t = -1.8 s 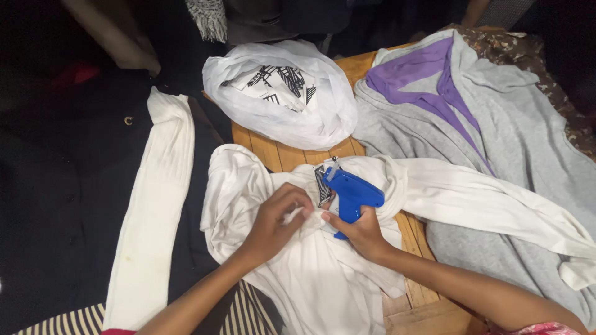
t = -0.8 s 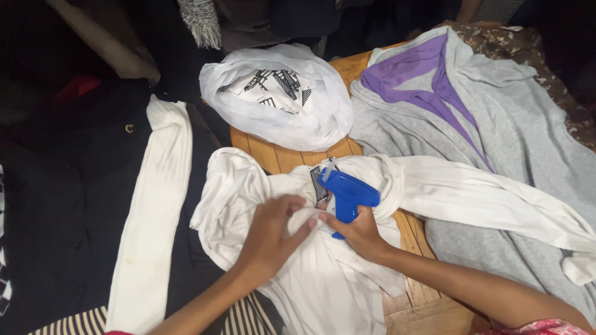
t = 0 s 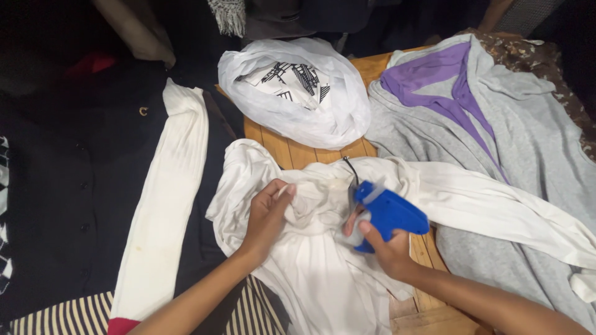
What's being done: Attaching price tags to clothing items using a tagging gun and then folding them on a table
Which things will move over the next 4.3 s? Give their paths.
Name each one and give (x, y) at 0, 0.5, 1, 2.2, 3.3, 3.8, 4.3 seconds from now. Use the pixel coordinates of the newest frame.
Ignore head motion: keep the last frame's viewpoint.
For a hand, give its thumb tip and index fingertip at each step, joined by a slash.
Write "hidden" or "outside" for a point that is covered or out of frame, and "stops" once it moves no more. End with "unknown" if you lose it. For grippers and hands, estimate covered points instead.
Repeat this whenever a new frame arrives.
blue tagging gun: (388, 215) (354, 214) stops
black-and-white patterned price tag: (353, 197) (321, 211) (321, 212) (321, 210) (323, 224) stops
left hand: (293, 185)/(291, 202) (300, 193)/(302, 196) (302, 194)/(304, 193) (301, 194)/(301, 194) (312, 208)/(311, 205) (313, 207)/(312, 208) (316, 212)/(317, 209)
right hand: (361, 221)/(352, 233) (339, 222)/(332, 222) (339, 223)/(331, 224) (340, 222)/(331, 221) (338, 227)/(331, 228) (338, 223)/(330, 234) (341, 219)/(329, 241)

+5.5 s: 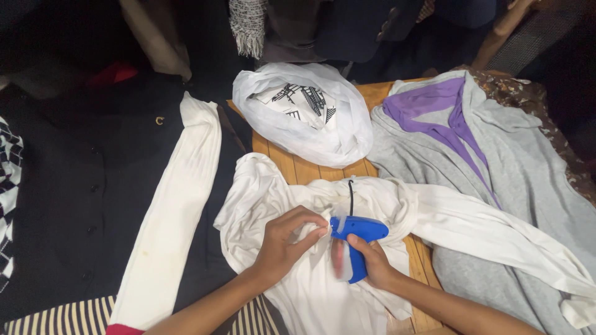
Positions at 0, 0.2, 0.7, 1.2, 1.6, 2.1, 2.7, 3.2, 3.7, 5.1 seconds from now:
black-and-white patterned price tag: (321, 248) (321, 246) (321, 246) (317, 250) (316, 253) (312, 261) (318, 249) stops
left hand: (326, 231)/(326, 227) (324, 226)/(325, 224) (325, 229)/(326, 225) (319, 223)/(315, 222) (325, 213)/(328, 213) (324, 216)/(324, 218) (318, 223)/(321, 216) (322, 225)/(324, 222) stops
right hand: (349, 235)/(343, 257) (347, 233)/(333, 262) (348, 232)/(336, 259) (343, 233)/(330, 259) (339, 235)/(327, 260) (338, 237)/(327, 262) (349, 229)/(332, 261) (353, 227)/(334, 259) (353, 227)/(340, 250) (356, 224)/(343, 260)

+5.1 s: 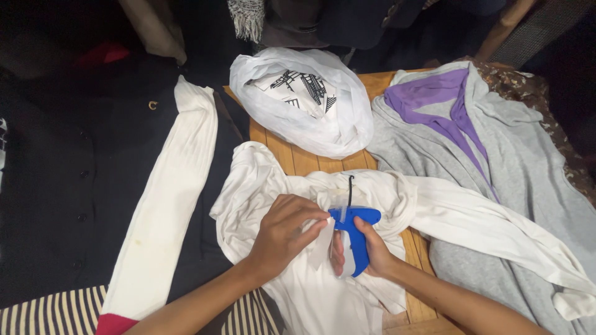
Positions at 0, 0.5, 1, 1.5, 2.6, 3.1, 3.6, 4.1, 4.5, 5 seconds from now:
white long-sleeved shirt: (313, 258) (312, 269) (322, 273) (325, 281) (310, 256) stops
black-and-white patterned price tag: (322, 243) (327, 230) (327, 228) (320, 235) (326, 239) (325, 237) (326, 240) (327, 240) (325, 240) (314, 231)
left hand: (326, 222)/(328, 217) (326, 227)/(322, 221) (335, 234)/(313, 252) (335, 239)/(319, 256) (321, 218)/(317, 221) (323, 218)/(323, 215) (321, 218)/(320, 222) (324, 224)/(324, 223) (323, 219)/(323, 218) (314, 213)/(316, 214)
right hand: (356, 218)/(342, 253) (361, 216)/(332, 250) (365, 221)/(333, 238) (356, 221)/(335, 229) (357, 215)/(331, 245) (357, 214)/(331, 244) (355, 218)/(332, 252) (355, 216)/(343, 252) (356, 218)/(329, 248) (356, 215)/(327, 242)

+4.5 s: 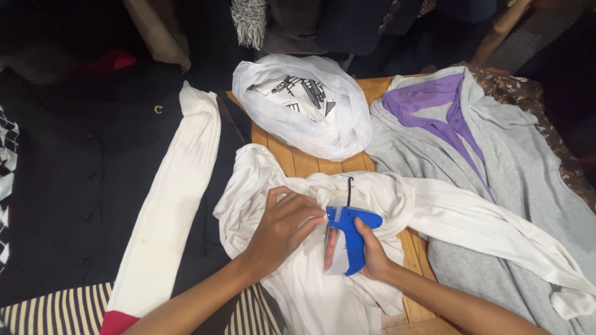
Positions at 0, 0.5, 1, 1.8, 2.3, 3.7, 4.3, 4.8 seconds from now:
blue tagging gun: (352, 226) (350, 221) (354, 218) (390, 190) (355, 204) (329, 124) (320, 123) (320, 123)
white long-sleeved shirt: (312, 257) (309, 255) (310, 255) (322, 252) (321, 251) (308, 241) (312, 241) (314, 241)
black-and-white patterned price tag: (326, 238) (315, 228) (305, 215) (307, 214) (295, 213) (296, 206) (300, 197) (303, 197)
left hand: (323, 217)/(323, 216) (315, 211)/(317, 212) (303, 196)/(302, 198) (294, 198)/(294, 197) (284, 197)/(287, 195) (291, 196)/(294, 187) (284, 213)/(295, 171) (279, 220)/(297, 172)
right hand: (356, 217)/(330, 247) (356, 214)/(328, 241) (361, 213)/(333, 236) (358, 198)/(362, 191) (346, 214)/(358, 199) (343, 139)/(344, 114) (304, 193)/(302, 205) (309, 177)/(291, 181)

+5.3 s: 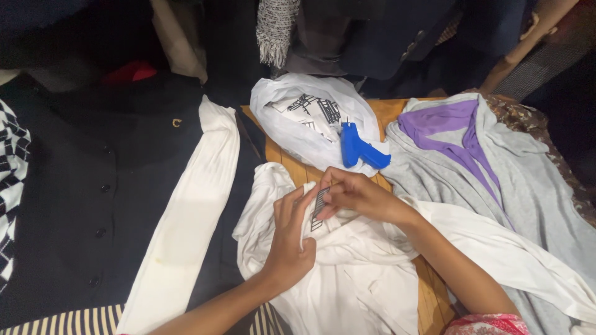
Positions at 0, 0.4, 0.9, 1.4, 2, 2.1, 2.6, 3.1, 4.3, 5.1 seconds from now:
white long-sleeved shirt: (335, 262) (338, 262) (339, 263) (339, 264) (341, 262) (342, 262) (342, 241) (344, 243) (342, 284) outside
left hand: (302, 244)/(318, 188) (297, 240)/(323, 196) (296, 226)/(324, 212) (309, 219)/(309, 212) (261, 176)/(264, 173) (264, 179)/(268, 177) (296, 215)/(282, 180) (263, 219)/(291, 190) (314, 276)/(313, 251) outside/(218, 320)
right hand: (324, 198)/(324, 197) (331, 202)/(329, 201) (327, 227)/(336, 204) (332, 221)/(340, 210) (383, 206)/(373, 191) (370, 229)/(352, 194) (405, 158)/(386, 139) (419, 139)/(414, 128) (374, 273)/(374, 234) outside/(298, 250)

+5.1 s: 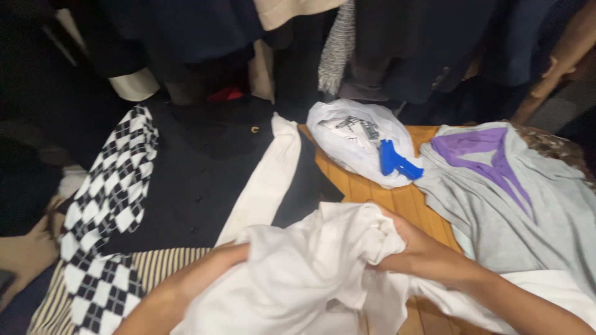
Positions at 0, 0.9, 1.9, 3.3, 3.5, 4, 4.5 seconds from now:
white long-sleeved shirt: (303, 274) (192, 256) (185, 178) (222, 200) (213, 198) (194, 207) (192, 213)
black-and-white patterned price tag: hidden hidden (136, 99) hidden hidden (154, 119) (153, 125)
left hand: (273, 257)/(287, 254) (100, 224)/(86, 226) (28, 76)/(30, 68) (144, 115)/(133, 132) (121, 132)/(119, 144) (92, 132)/(101, 135) (66, 172)/(78, 169)
right hand: (365, 267)/(347, 213) (254, 204)/(270, 190) (280, 73)/(280, 79) (264, 105)/(267, 102) (263, 125)/(266, 116) (270, 199)/(275, 178) (282, 233)/(282, 225)

